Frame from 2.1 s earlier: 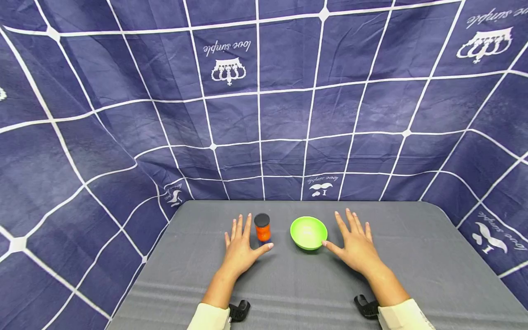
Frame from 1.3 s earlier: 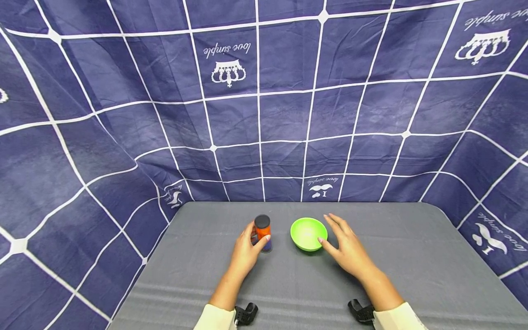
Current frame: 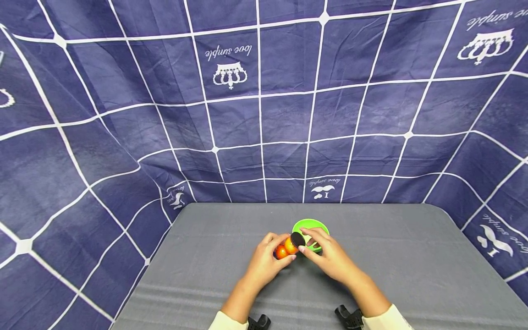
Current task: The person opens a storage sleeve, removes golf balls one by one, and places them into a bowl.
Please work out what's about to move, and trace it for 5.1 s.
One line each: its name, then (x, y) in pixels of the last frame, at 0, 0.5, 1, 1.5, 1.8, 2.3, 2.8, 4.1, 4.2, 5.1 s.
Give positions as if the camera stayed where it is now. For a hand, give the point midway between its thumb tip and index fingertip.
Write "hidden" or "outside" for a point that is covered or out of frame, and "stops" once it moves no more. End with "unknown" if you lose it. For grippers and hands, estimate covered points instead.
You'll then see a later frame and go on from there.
clear plastic storage sleeve: (285, 248) (286, 251) (287, 253) (287, 252) (287, 253) (285, 251) (281, 245) (272, 242) stops
black round sleeve cap: (298, 240) (301, 244) (304, 247) (306, 246) (304, 246) (305, 241) (313, 235) (337, 236) (338, 236) (340, 244)
orange golf ball: (291, 246) (293, 248) (295, 250) (295, 250) (295, 250) (293, 246) (286, 238) (272, 232) stops
orange golf ball: (281, 252) (282, 254) (285, 256) (283, 255) (283, 254) (282, 252) (278, 247) (270, 242) stops
left hand: (291, 250) (293, 253) (295, 255) (294, 256) (294, 255) (292, 252) (285, 244) (271, 237) stops
right hand: (299, 242) (296, 248) (299, 251) (301, 250) (300, 250) (301, 246) (310, 239) (333, 237) (334, 238) (337, 248)

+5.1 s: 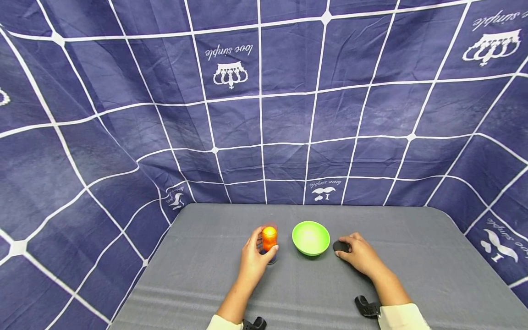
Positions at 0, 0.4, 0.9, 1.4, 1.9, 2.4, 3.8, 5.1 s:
clear plastic storage sleeve: (270, 244) (268, 243) (268, 243) (270, 243) (270, 241) (275, 242) stops
orange golf ball: (269, 234) (267, 236) (268, 236) (271, 235) (276, 234) (283, 238) (294, 242) (301, 245)
orange golf ball: (269, 244) (269, 245) (269, 245) (268, 244) (268, 243) (272, 244) (278, 238) (287, 245)
blue golf ball: (271, 257) (269, 255) (266, 253) (264, 251) (262, 248) (266, 250) hidden (275, 239)
left hand: (268, 241) (268, 242) (268, 244) (270, 242) (273, 241) (279, 243) (285, 244) (284, 246)
right hand: (337, 251) (337, 249) (338, 245) (338, 234) (332, 230) (324, 234) (301, 244) (300, 246)

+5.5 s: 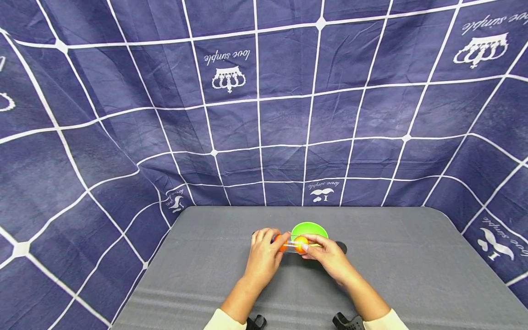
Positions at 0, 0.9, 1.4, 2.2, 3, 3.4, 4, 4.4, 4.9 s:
orange golf ball: (281, 244) (271, 243) (272, 243) (272, 244) (270, 243) (271, 243) (270, 241) (270, 239) (271, 235)
left hand: (283, 246) (277, 241) (276, 242) (274, 244) (273, 244) (273, 244) (274, 240) stops
right hand: (300, 245) (305, 242) (302, 244) (302, 250) (301, 245) (303, 239) (307, 234) (307, 235) (301, 241)

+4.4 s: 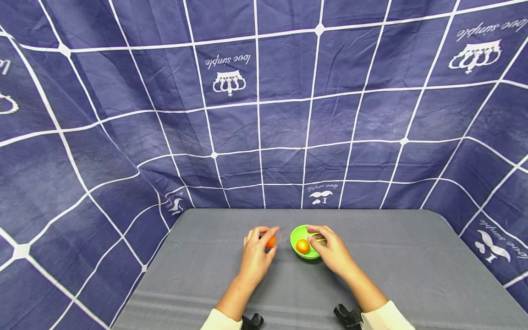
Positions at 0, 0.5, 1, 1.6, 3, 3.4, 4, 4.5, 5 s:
orange golf ball: (270, 241) (270, 236) (274, 238) (277, 239) (297, 246) (299, 243) (305, 240) (308, 243) (307, 248)
blue golf ball: hidden hidden hidden hidden (281, 243) (275, 245) (266, 248) stops
right hand: (306, 237) (301, 243) (297, 246) (295, 247) (296, 248) (298, 246) (303, 243) (304, 246) (304, 251)

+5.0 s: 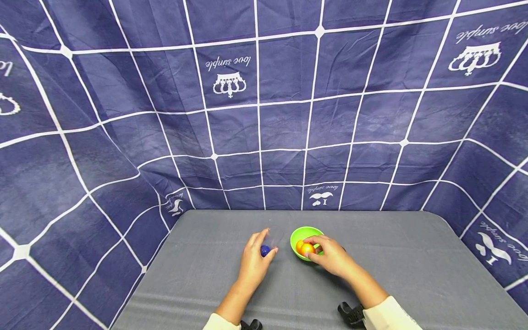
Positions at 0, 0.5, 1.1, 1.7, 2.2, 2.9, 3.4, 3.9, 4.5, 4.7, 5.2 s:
blue golf ball: (265, 250) (265, 250) (265, 251) (266, 252) (266, 251) (266, 249) hidden hidden (276, 238) (279, 238) (298, 247)
left hand: (270, 242) (270, 242) (270, 244) (271, 245) (272, 244) (277, 240) (279, 241) (281, 242) stops
right hand: (303, 252) (303, 253) (302, 252) (304, 251) (307, 245) (306, 242) (303, 242) (300, 244) (298, 246) stops

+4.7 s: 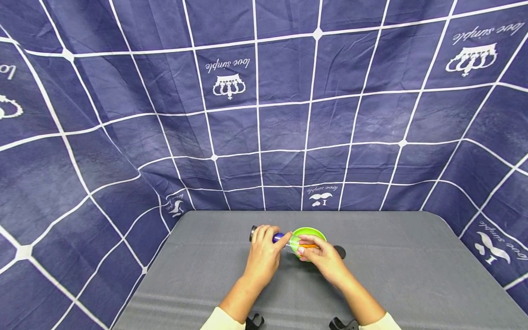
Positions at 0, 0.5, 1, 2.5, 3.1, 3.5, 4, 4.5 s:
blue golf ball: (279, 238) (298, 247) (298, 247) (311, 238) (315, 241) (316, 245) (315, 249) (312, 252)
left hand: (281, 243) (281, 245) (281, 246) (278, 242) (273, 242) stops
right hand: (297, 247) (297, 247) (297, 248) (309, 240) (312, 243) (312, 248) (311, 253) (310, 254)

